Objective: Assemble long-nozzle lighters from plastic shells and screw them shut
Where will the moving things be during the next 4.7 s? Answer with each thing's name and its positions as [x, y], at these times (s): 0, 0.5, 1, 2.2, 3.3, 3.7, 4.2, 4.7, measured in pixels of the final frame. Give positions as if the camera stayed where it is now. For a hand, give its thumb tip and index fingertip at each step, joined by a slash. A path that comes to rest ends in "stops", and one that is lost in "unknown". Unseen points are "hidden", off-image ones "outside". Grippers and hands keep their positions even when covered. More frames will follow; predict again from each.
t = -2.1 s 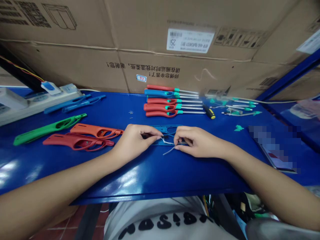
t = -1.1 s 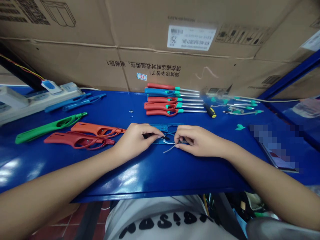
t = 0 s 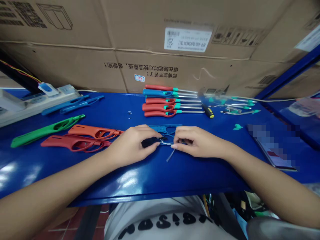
left hand: [159, 143]/[164, 139] [163, 150]/[169, 142] [164, 150]/[171, 142] [164, 151]/[167, 146] [159, 148]/[166, 142] [159, 148]/[166, 147] [158, 148]/[164, 147] [159, 148]/[163, 147]
right hand: [174, 149]/[177, 148] [174, 142]/[174, 143] [174, 143]/[174, 144] [174, 142]/[176, 143] [177, 146]/[179, 144] [177, 146]/[175, 146] [180, 145]/[177, 148] [180, 146]/[176, 148]

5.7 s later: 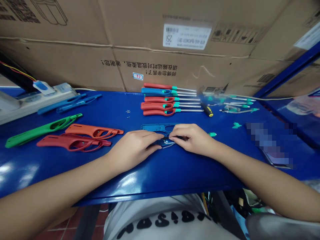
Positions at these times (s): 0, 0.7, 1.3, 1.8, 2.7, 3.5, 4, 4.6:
small green plastic trigger: hidden hidden hidden [207, 108] [189, 121] [189, 124] [170, 138] [166, 141]
left hand: [160, 146]/[164, 138] [158, 146]/[164, 146] [158, 145]/[164, 144] [157, 145]/[164, 144] [158, 145]/[164, 143] [158, 145]/[164, 139] stops
right hand: [171, 139]/[169, 141] [223, 107]/[221, 105] [233, 108]/[232, 108] [206, 105]/[205, 107] [188, 121]/[192, 122] [193, 126]/[197, 128] [177, 140]/[176, 142] [173, 142]/[172, 145]

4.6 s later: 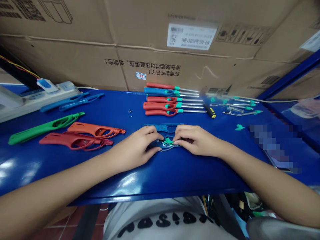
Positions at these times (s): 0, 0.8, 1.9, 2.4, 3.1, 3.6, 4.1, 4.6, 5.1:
left hand: [160, 147]/[165, 140] [161, 147]/[164, 141] [160, 148]/[162, 138] [159, 145]/[156, 148] [157, 147]/[158, 143] [157, 148]/[155, 146] [157, 147]/[161, 138] [158, 147]/[161, 139] [156, 149]/[168, 144]
right hand: [175, 143]/[174, 145] [175, 144]/[175, 146] [176, 150]/[167, 141] [173, 156]/[166, 141] [177, 148]/[169, 136] [176, 152]/[166, 139] [180, 142]/[169, 123] [176, 150]/[176, 149] [179, 143]/[179, 144]

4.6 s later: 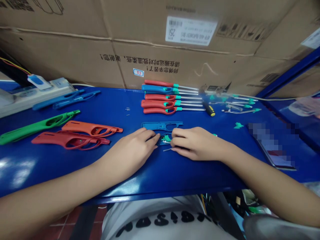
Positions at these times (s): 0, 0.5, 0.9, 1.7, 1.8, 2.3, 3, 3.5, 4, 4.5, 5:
blue lighter shell half with metal nozzle and wires: [163, 141] [165, 140] [165, 140] [169, 138] [169, 138] [169, 139] [162, 142] stops
small metal and white valve piece: hidden hidden hidden hidden hidden hidden [177, 127] [158, 119] [159, 128] [162, 133] [162, 134]
left hand: [157, 146]/[160, 138] [154, 148]/[166, 143] [153, 148]/[167, 144] [155, 146]/[167, 143] [156, 147]/[167, 144] [157, 146]/[165, 142] [169, 148]/[172, 126] [154, 125]/[157, 132] [157, 124]/[156, 138] [161, 130]/[150, 143] [163, 131]/[148, 144]
right hand: [175, 149]/[174, 147] [178, 142]/[178, 143] [178, 142]/[178, 143] [210, 100]/[208, 99] [226, 100]/[224, 96] [231, 111]/[232, 108] [171, 138]/[176, 131] [168, 147]/[165, 136] [168, 140]/[171, 140] [169, 138]/[172, 139] [170, 138]/[171, 138]

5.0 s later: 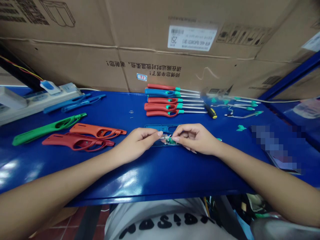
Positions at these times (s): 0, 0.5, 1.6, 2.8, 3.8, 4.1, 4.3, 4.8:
small metal and white valve piece: [165, 136] [166, 138] [167, 136] [167, 136] [161, 143] stops
left hand: [166, 133]/[151, 146] [166, 135]/[151, 146] [167, 133]/[155, 146] [167, 133]/[156, 147] [158, 147]/[159, 143] stops
right hand: [172, 140]/[174, 140] [172, 140]/[172, 140] [171, 137]/[175, 138] [170, 139]/[174, 140] [173, 132]/[170, 134] [173, 133]/[170, 135] [173, 140]/[167, 139] [177, 150]/[164, 150]

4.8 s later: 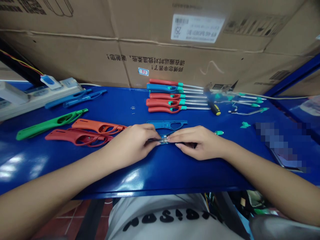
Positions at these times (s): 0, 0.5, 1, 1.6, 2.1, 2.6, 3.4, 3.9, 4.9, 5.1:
blue lighter shell half with metal nozzle and wires: [165, 140] [165, 140] [166, 140] [166, 139] [169, 139] [171, 138] [174, 137] [169, 139] [168, 141] [168, 141]
blue lighter cover half: [166, 125] [166, 125] [166, 125] [166, 125] [166, 125] [166, 125] [173, 122] [171, 128] [168, 136] [168, 136]
left hand: [158, 142]/[162, 141] [158, 140]/[162, 141] [159, 141]/[162, 144] [159, 141]/[163, 143] [164, 149]/[173, 141] [165, 148]/[176, 142] [164, 146]/[175, 138] [157, 135]/[165, 127] [157, 143]/[162, 136] [158, 142]/[162, 135]
right hand: [180, 146]/[166, 146] [181, 147]/[166, 146] [180, 140]/[173, 136] [181, 142]/[180, 142] [180, 140]/[180, 140] [181, 139]/[178, 140] [188, 125]/[187, 125] [181, 133]/[177, 121] [177, 144]/[174, 132] [177, 144]/[175, 132]

